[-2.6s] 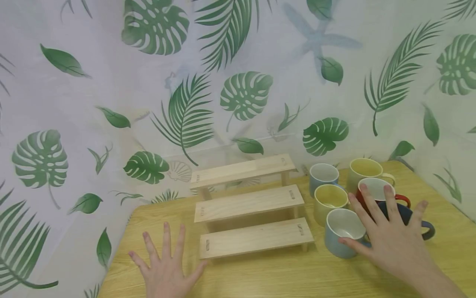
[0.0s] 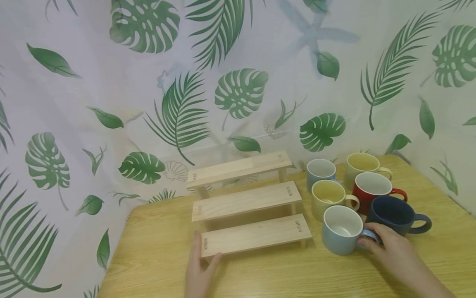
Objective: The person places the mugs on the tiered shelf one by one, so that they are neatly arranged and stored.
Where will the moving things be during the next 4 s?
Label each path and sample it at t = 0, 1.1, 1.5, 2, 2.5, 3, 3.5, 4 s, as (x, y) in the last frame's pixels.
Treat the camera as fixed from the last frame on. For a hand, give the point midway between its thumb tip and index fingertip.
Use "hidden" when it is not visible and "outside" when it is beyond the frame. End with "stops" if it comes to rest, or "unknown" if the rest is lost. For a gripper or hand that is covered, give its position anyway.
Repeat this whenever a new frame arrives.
light blue mug: (343, 229) (342, 230) (338, 235) (329, 225) (303, 207) (269, 189) (244, 178) (222, 167)
right hand: (356, 229) (356, 233) (353, 233) (347, 225) (324, 208) (291, 188) (268, 177) (245, 165)

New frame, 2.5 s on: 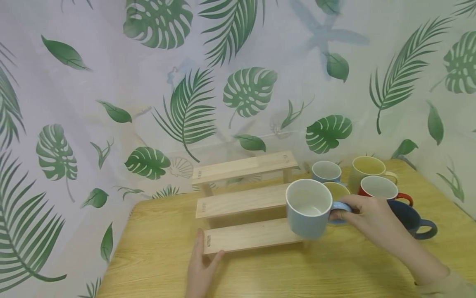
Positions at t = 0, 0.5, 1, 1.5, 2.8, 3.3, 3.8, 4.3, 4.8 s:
light blue mug: (309, 208) (275, 188) (250, 176) (229, 165) (217, 158) stops
right hand: (330, 210) (297, 188) (274, 177) (252, 163) (238, 155) (237, 155) (237, 154) (245, 155) (265, 170)

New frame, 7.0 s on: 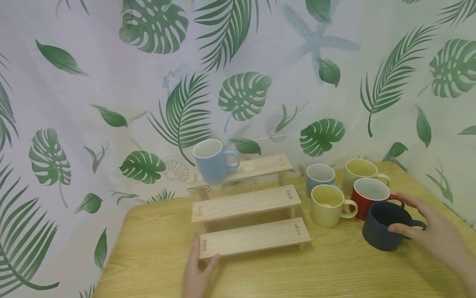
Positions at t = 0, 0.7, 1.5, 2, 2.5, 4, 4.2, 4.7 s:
navy blue mug: (386, 226) (386, 226) (386, 227) (383, 227) (380, 228) (328, 211) (316, 204) (291, 186)
right hand: (386, 203) (406, 213) (401, 224) (394, 229) (392, 233) (347, 210) (336, 204) (313, 183)

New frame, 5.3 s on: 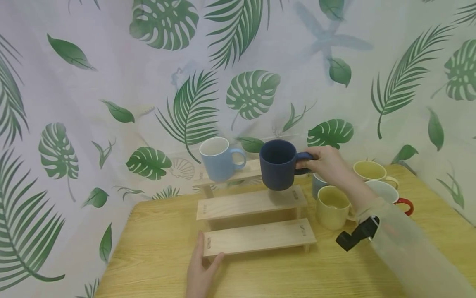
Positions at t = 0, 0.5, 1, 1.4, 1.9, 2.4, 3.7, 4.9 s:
navy blue mug: (278, 165) (265, 154) (261, 151) stops
right hand: (299, 163) (287, 154) (280, 150) (280, 150) (280, 150) (280, 150) (324, 178) (344, 198)

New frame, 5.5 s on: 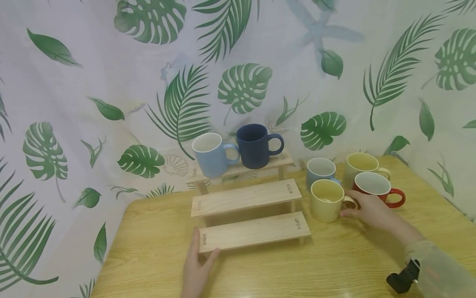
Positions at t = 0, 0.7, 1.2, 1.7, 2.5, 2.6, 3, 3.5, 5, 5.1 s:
pale yellow mug: (326, 200) (325, 201) (327, 200) (324, 195) (300, 199) (291, 200) (264, 195) (229, 191) (215, 192) (215, 192)
right hand: (337, 200) (338, 204) (342, 202) (342, 197) (321, 198) (313, 197) (287, 192) (254, 188) (241, 187) (241, 187)

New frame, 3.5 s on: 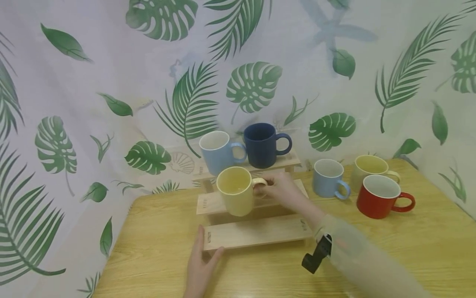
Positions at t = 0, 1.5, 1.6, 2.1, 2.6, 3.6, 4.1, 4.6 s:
pale yellow mug: (236, 190) (221, 190) stops
right hand: (261, 188) (247, 186) (247, 187) (247, 186) (249, 185) (287, 194) (314, 195) (343, 195)

